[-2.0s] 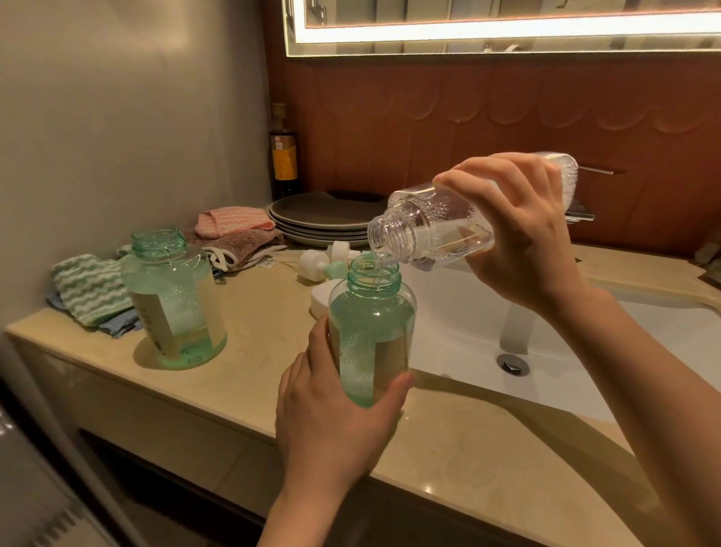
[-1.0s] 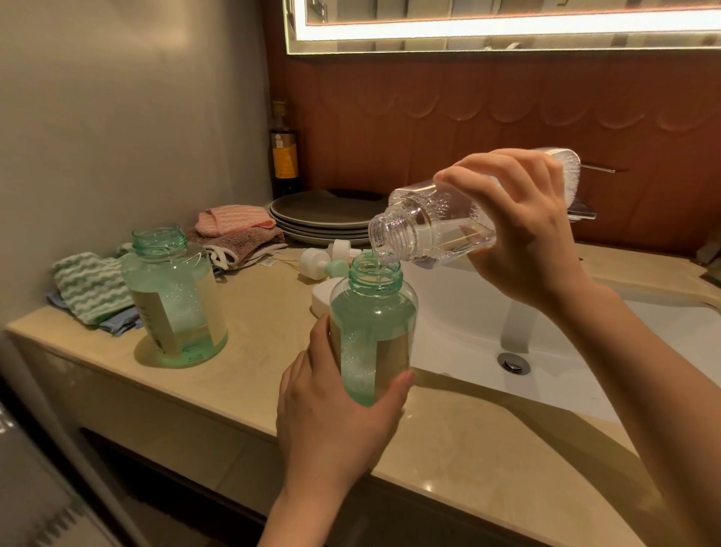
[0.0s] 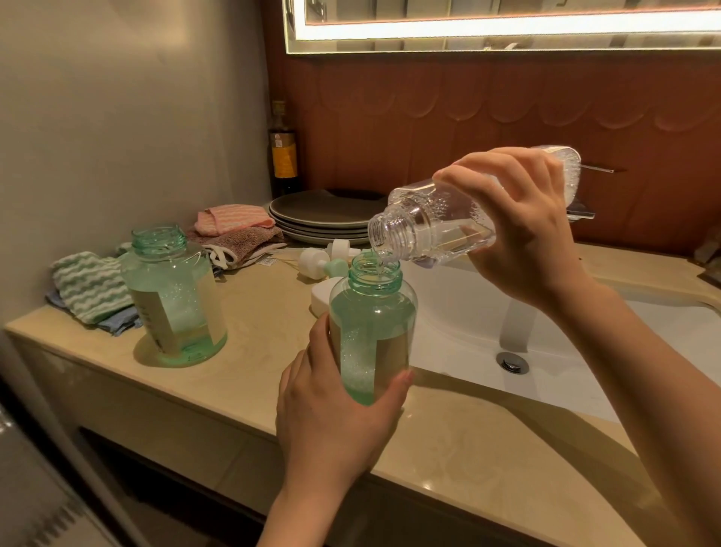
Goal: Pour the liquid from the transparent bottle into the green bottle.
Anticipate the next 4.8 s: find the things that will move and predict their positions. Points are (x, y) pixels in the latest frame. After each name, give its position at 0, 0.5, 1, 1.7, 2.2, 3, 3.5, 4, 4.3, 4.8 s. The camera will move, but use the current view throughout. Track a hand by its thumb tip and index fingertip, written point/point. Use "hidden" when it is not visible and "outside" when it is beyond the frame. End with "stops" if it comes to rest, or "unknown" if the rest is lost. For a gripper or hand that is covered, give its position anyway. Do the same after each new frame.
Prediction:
right hand: (466, 218)/(444, 169) (467, 215)/(443, 167) (473, 213)/(444, 167) (471, 209)/(445, 166) (474, 208)/(445, 164) stops

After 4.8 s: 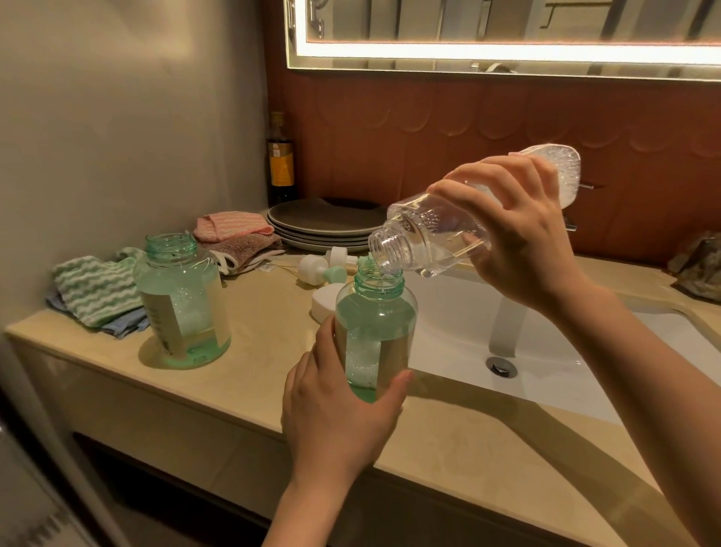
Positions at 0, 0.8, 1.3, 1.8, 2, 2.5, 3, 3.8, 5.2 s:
tall transparent bottle: (471, 215) (471, 209) (471, 207) (471, 204) (470, 201) (470, 192) (472, 160) (462, 126) (448, 274)
right hand: (471, 223)/(439, 179) (470, 214)/(434, 177) (474, 213)/(433, 178) (471, 207)/(430, 176) (465, 208)/(427, 176) (462, 204)/(419, 174) (442, 183)/(398, 167) (427, 169)/(381, 160) (441, 305)/(432, 222)

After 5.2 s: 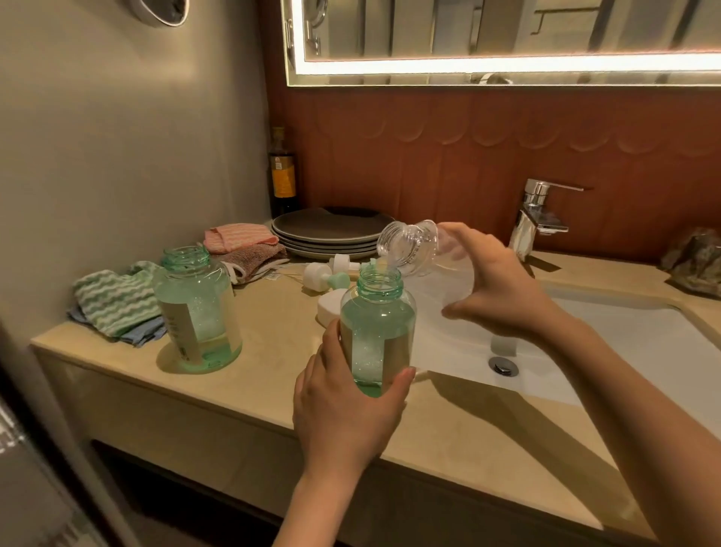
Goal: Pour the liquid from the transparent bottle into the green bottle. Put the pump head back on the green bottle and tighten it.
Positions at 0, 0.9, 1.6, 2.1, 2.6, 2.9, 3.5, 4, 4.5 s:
tall transparent bottle: (445, 276) (401, 292) (395, 294) (393, 295) stops
green soap bottle: (377, 335) (274, 319) (266, 326) stops
white bottle cap: (331, 307) (331, 307) (331, 307) (331, 307) (333, 315) (341, 296) (383, 197) (386, 209) (391, 213)
left hand: (414, 366)/(338, 311) (311, 344)/(235, 308) (432, 369)/(356, 276) (420, 367)/(363, 295) (416, 371)/(363, 297) (416, 374)/(363, 300) (422, 383)/(364, 301) (417, 377)/(361, 305) (417, 376)/(362, 300)
right hand: (440, 306)/(428, 228) (368, 313)/(401, 235) (364, 329)/(392, 244) (357, 299)/(346, 282) (364, 306)/(349, 289) (400, 236)/(383, 239) (381, 197)/(369, 174) (393, 211)/(365, 179) (412, 180)/(379, 160)

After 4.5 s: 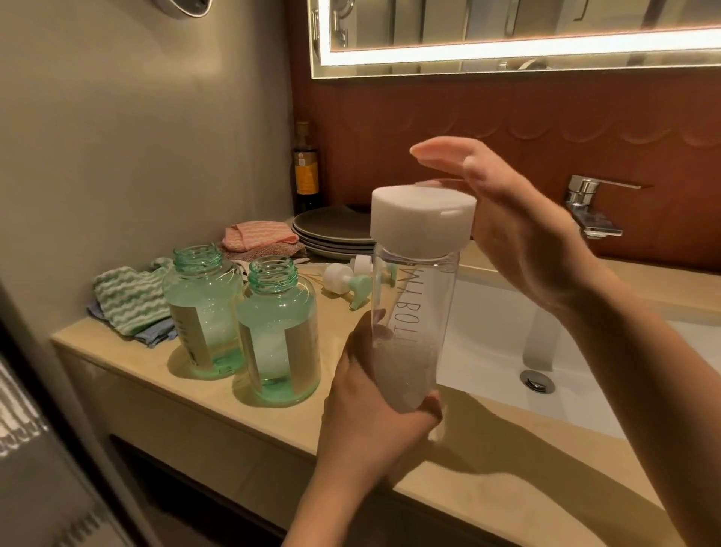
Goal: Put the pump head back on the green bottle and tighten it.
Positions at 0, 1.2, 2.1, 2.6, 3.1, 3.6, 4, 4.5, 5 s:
tall transparent bottle: (412, 307) (411, 307) (415, 308) (415, 307) (413, 312) (369, 289) (306, 245) (294, 244) (294, 244)
green soap bottle: (279, 334) (279, 334) (279, 334) (279, 334) (279, 334) (279, 334) (283, 328) (282, 327) (316, 334)
white bottle cap: (422, 218) (419, 224) (422, 228) (419, 227) (422, 224) (375, 204) (307, 183) (292, 182) (292, 182)
white and green pump head: (341, 280) (341, 280) (341, 280) (341, 280) (341, 280) (341, 280) (341, 280) (341, 280) (359, 284)
left hand: (443, 399)/(384, 309) (451, 406)/(386, 331) (450, 408)/(397, 317) (453, 396)/(384, 311) (454, 393)/(376, 307) (330, 356)/(248, 308) (335, 339)/(241, 289) (333, 341)/(243, 292) (358, 354)/(287, 298)
right hand: (447, 175)/(407, 152) (426, 222)/(394, 178) (417, 224)/(390, 186) (397, 222)/(402, 185) (400, 355)/(419, 253) (356, 306)/(384, 251) (304, 274)/(325, 231) (344, 247)/(362, 231) (349, 300)/(362, 267)

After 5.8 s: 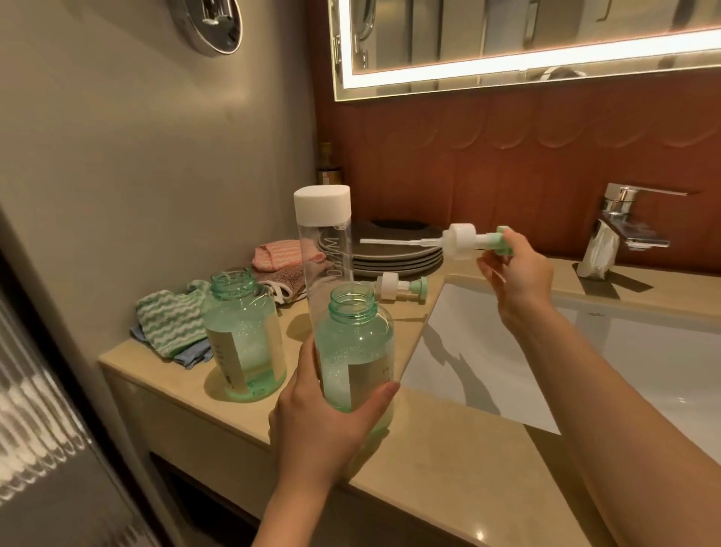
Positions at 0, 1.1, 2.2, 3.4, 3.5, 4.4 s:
green soap bottle: (355, 360) (356, 357) (371, 363) stops
white and green pump head: (460, 241) (426, 185) (366, 279) (365, 296) stops
left hand: (399, 385)/(333, 332) (404, 385)/(333, 323) (400, 397)/(340, 330) (405, 393)/(349, 336) (403, 390)/(351, 345) (397, 391)/(345, 335)
right hand: (501, 231)/(495, 234) (474, 120)/(454, 103) (353, 223)/(345, 203) (374, 301)/(345, 260) (350, 304)/(341, 276) (353, 305)/(339, 276)

